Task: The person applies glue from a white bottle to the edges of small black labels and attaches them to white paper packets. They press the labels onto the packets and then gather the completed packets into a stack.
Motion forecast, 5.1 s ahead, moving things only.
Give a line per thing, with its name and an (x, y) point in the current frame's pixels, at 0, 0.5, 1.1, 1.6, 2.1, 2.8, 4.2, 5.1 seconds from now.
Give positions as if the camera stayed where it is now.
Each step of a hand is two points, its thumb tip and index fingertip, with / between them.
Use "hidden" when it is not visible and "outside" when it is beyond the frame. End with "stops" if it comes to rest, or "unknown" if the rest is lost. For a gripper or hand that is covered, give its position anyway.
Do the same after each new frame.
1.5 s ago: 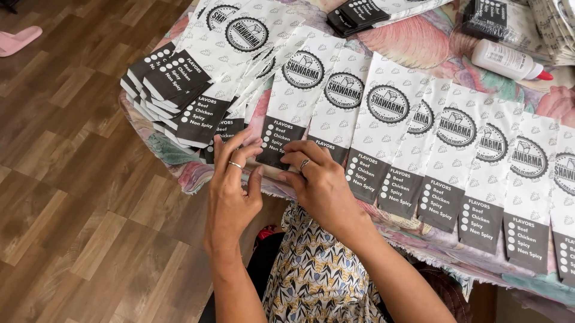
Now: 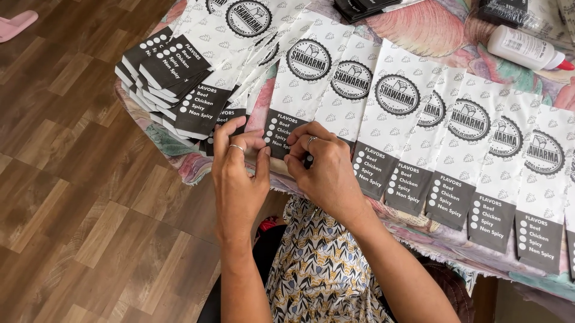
bunch of white and black shawarma paper packets: (462, 151) (462, 151) (462, 151) (462, 151) (462, 151) (462, 151) (452, 156) (490, 148)
left hand: (267, 148)/(259, 148) (265, 146)/(246, 136) (276, 150)/(248, 135) (256, 146)/(251, 137) (405, 265)/(413, 259) (406, 313)/(415, 309) (309, 97)/(292, 81) (455, 145)/(427, 124)
right hand: (290, 159)/(295, 167) (285, 155)/(289, 149) (291, 162)/(286, 152) (286, 160)/(286, 152) (438, 262)/(429, 252) (421, 319)/(422, 318) outside (518, 159)/(531, 141)

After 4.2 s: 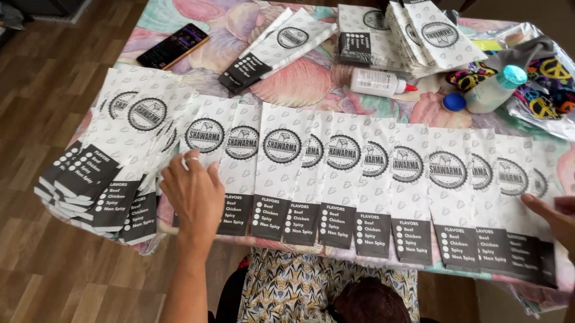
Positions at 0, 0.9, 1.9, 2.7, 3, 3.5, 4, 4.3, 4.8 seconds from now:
bunch of white and black shawarma paper packets: (346, 184) (355, 180) (350, 171) (357, 175) (355, 180) (355, 184) (361, 179) (365, 176) (358, 178)
left hand: (216, 165)/(198, 156) (334, 181)/(314, 165) (327, 168)/(342, 155) (356, 175)/(338, 162) (352, 180)/(337, 193) (351, 177)/(344, 164) (347, 177)/(342, 174) stops
right hand: (525, 193)/(552, 202) (380, 183)/(397, 160) (408, 177)/(401, 177) (445, 231)/(455, 232) (447, 243)/(454, 224) (453, 258)/(452, 252) (461, 243)/(466, 242) (470, 248)/(477, 252) (448, 246)/(454, 235)

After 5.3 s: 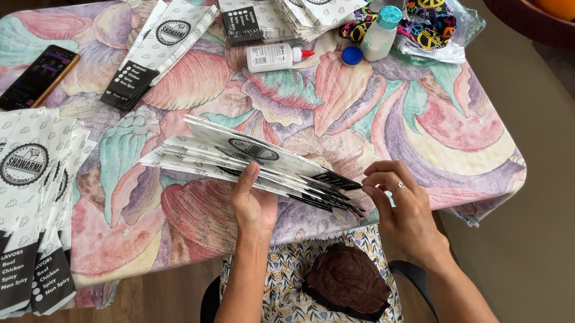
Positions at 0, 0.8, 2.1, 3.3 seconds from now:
bunch of white and black shawarma paper packets: (261, 166) (294, 169) (311, 197) (310, 196)
left hand: (255, 168)/(254, 162) (278, 191)/(269, 172) (275, 212)/(257, 172) (271, 216)/(255, 174)
right hand: (367, 183)/(365, 185) (349, 195)/(366, 186) (413, 183)/(409, 180) (410, 174)/(406, 170)

